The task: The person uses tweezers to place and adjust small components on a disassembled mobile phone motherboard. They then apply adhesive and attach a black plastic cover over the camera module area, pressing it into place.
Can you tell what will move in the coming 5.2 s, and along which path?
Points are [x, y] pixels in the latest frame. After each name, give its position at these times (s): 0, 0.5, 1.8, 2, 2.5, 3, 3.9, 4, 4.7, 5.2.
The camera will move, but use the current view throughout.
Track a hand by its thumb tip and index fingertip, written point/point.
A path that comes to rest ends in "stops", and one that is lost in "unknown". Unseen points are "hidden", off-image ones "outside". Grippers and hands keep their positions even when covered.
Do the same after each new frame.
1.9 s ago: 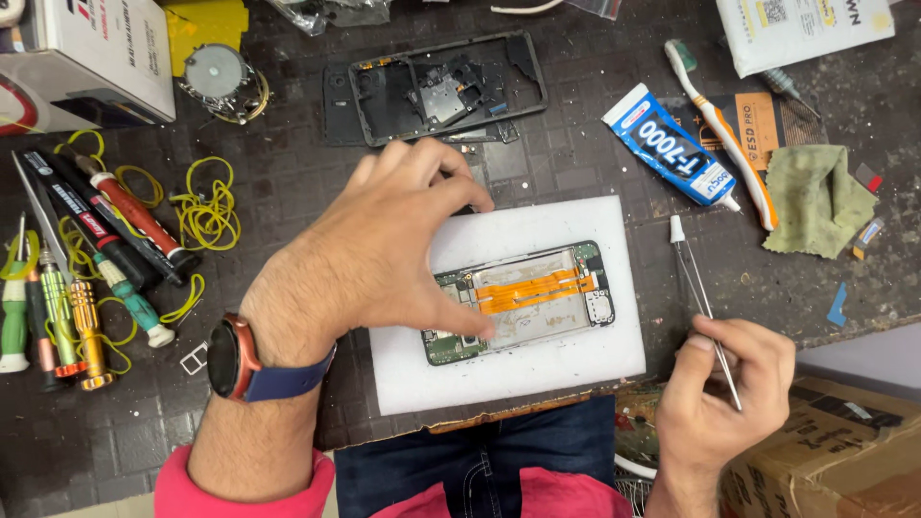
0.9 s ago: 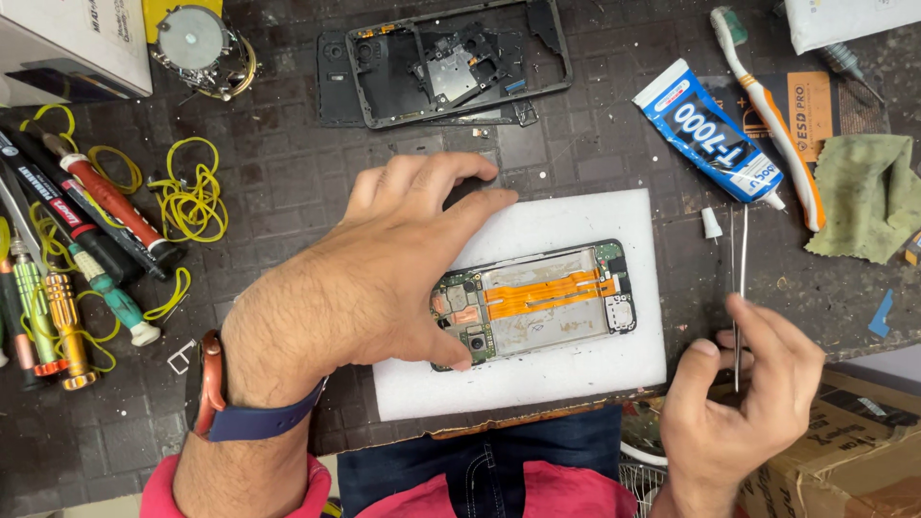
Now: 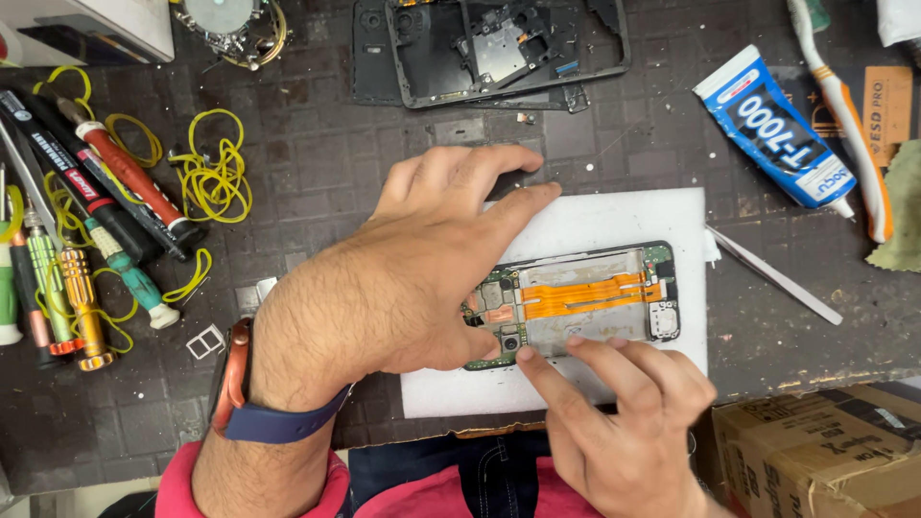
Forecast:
left hand: [489, 354]/[552, 185] [496, 335]/[556, 181] [500, 308]/[504, 141] [488, 215]/[469, 152] [499, 316]/[483, 246] [513, 310]/[495, 243] [514, 296]/[509, 254] [518, 290]/[509, 257] [559, 145]/[562, 138] [675, 476]/[704, 463]
right hand: [557, 391]/[526, 359] [556, 385]/[519, 353] [555, 362]/[537, 323] [554, 363]/[550, 329] [564, 363]/[558, 333] [568, 363]/[557, 334] [690, 376]/[694, 373] [791, 320]/[799, 315] [858, 36]/[839, 27] [886, 34]/[871, 17]

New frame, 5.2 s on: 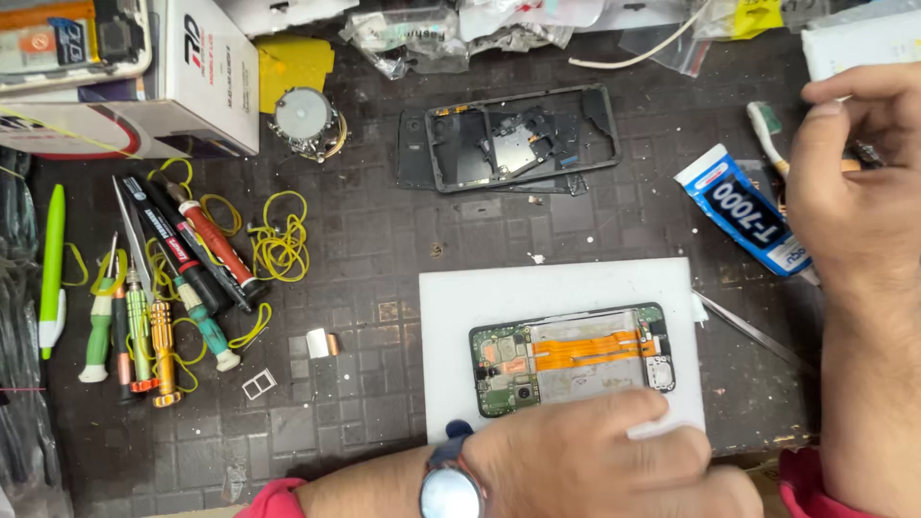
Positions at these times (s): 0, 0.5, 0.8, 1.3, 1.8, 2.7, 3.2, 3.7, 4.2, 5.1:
left hand: [675, 495]/[701, 485] [707, 507]/outside [614, 348]/[613, 351] [488, 283]/[469, 274] [474, 270]/[455, 262] [473, 267]/[451, 258] [478, 272]/[451, 263] [484, 270]/[454, 265] [489, 283]/[453, 278] [524, 307]/[485, 301]
right hand: [834, 127]/[820, 114] [631, 213]/[611, 145] [609, 239]/[554, 201] [610, 231]/[545, 199] [593, 224]/[595, 208] [615, 204]/[618, 191] [613, 206]/[609, 196] [612, 206]/[608, 193] [580, 261]/[562, 250] [538, 399]/[514, 363]

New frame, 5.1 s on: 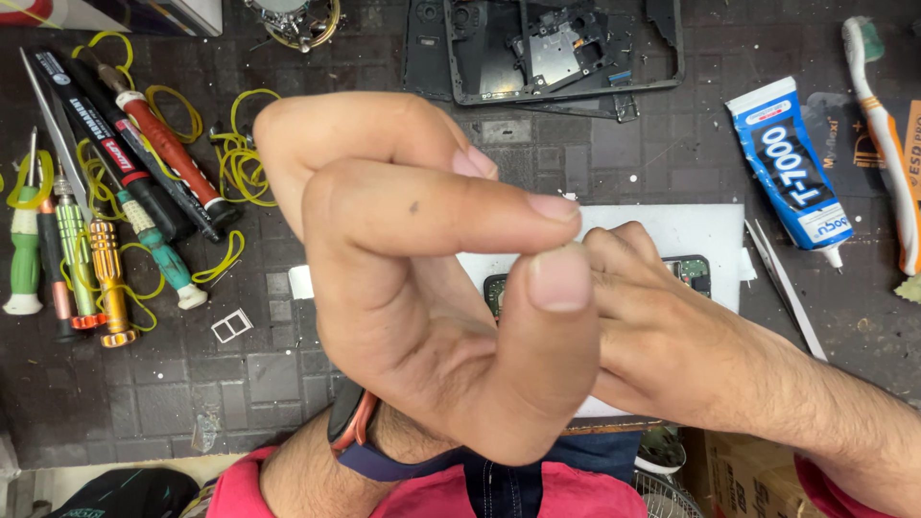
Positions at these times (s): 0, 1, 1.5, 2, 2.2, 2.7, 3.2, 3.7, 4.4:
left hand: [597, 289]/[542, 278] [618, 304]/[552, 299] [648, 309]/[579, 306] [539, 400]/[521, 414] [482, 413]/[487, 387] [490, 394]/[512, 368] [493, 397]/[511, 364] [525, 402]/[512, 353] [501, 403]/[503, 368]
right hand: [556, 376]/[535, 336] [531, 383]/[510, 330] [551, 361]/[554, 308] [721, 130]/[720, 124] [697, 146]/[699, 149] [671, 174]/[682, 171] [668, 177]/[684, 178] [669, 174]/[680, 175] [657, 181]/[670, 178]

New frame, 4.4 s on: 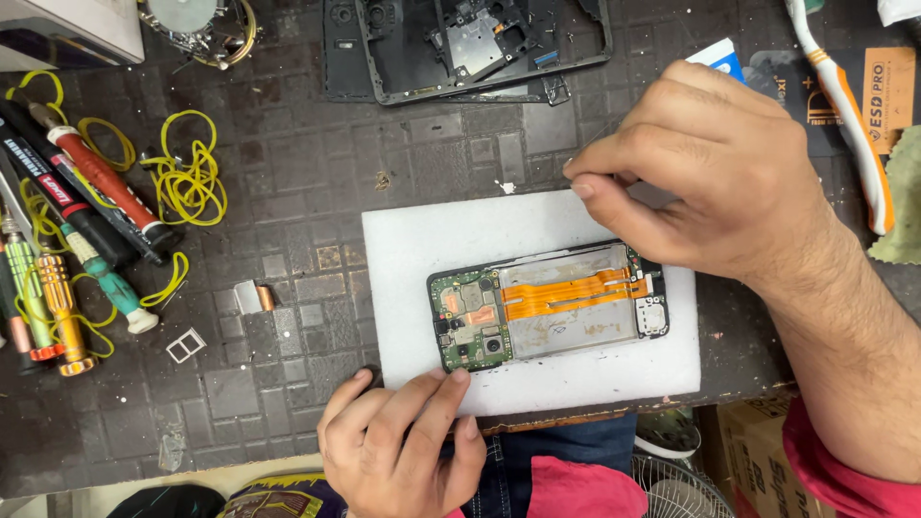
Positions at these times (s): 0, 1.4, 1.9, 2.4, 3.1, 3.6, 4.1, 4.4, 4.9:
metal tweezers: [752, 266] [752, 266] [759, 280] [771, 62] stops
black plastic phone frame: [485, 36] [485, 36] [485, 36] [485, 36] [485, 36] [501, 33] outside outside outside
blue T-7000 glue tube: [718, 63] [718, 63] [718, 63] [859, 76] outside [806, 11] stops
white and orange toothbrush: [846, 104] [846, 104] [846, 104] outside outside outside stops
left hand: [464, 408]/[461, 374] [456, 402]/[458, 359] [452, 406]/[456, 362] [447, 400]/[451, 357] [443, 400]/[452, 360] [439, 397]/[448, 360] [443, 398]/[452, 359] [440, 400]/[447, 365] [370, 369]/[294, 332]
right hand: [581, 170]/[588, 167] [695, 122]/[749, 118] [707, 197]/[754, 172] [741, 228]/[755, 93] [660, 111]/[647, 36] [611, 87]/[610, 56] [740, 10]/outside [781, 21]/outside [751, 31]/[783, 17]

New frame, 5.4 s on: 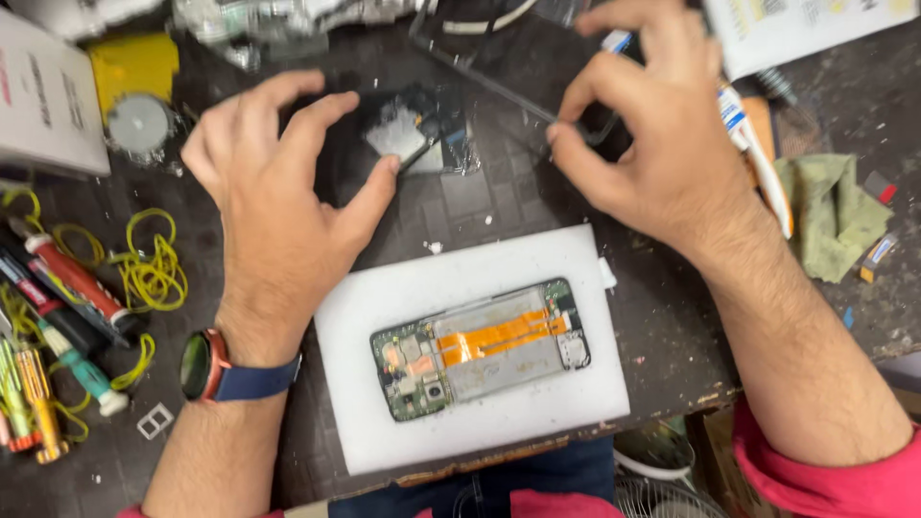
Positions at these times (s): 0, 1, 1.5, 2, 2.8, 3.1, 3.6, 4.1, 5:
black plastic phone frame: [525, 65] [530, 66] [536, 71] [526, 79] [528, 89] [530, 93] stops
black plastic motherboard cover: [403, 131] [365, 136] [402, 345] [412, 401] [407, 386] stops
left hand: [386, 179]/[349, 119] [316, 149]/[316, 167] [400, 327]/[403, 305] [414, 390]/[439, 344] [404, 374]/[409, 330] [392, 369]/[416, 321] [408, 417]/[436, 353] [405, 414]/[427, 340] [412, 398]/[427, 369]
right hand: [561, 141]/[584, 132] [591, 124]/[616, 116] [597, 129]/[618, 120] [607, 137]/[621, 127] [610, 143]/[621, 134] stops

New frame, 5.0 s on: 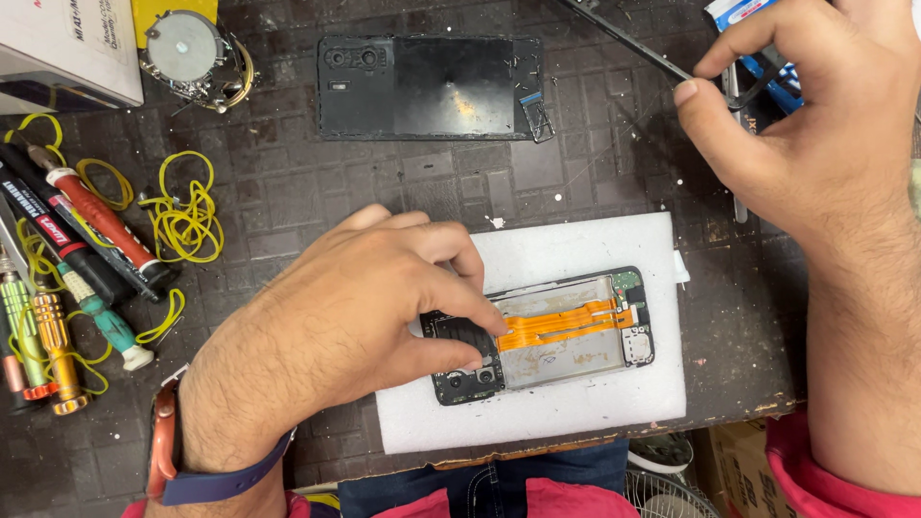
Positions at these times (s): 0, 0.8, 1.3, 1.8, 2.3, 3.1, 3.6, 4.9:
black plastic phone frame: [648, 36] [649, 41] [622, 60] [597, 177] [552, 245] [528, 338] [535, 347] [529, 350]
left hand: [469, 369]/[487, 340] [491, 381]/[493, 341] [504, 383]/[487, 307] [452, 365]/[381, 145] [455, 354]/[447, 168] [451, 447]/[456, 279] [446, 359]/[434, 293] [413, 336]/[413, 325]
right hand: [719, 108]/[736, 99] [715, 107]/[735, 98] [698, 110]/[718, 95] [694, 230]/[697, 159] [652, 315]/[646, 176] [589, 395]/[537, 266] [595, 414]/[537, 281] [564, 429]/[494, 309]

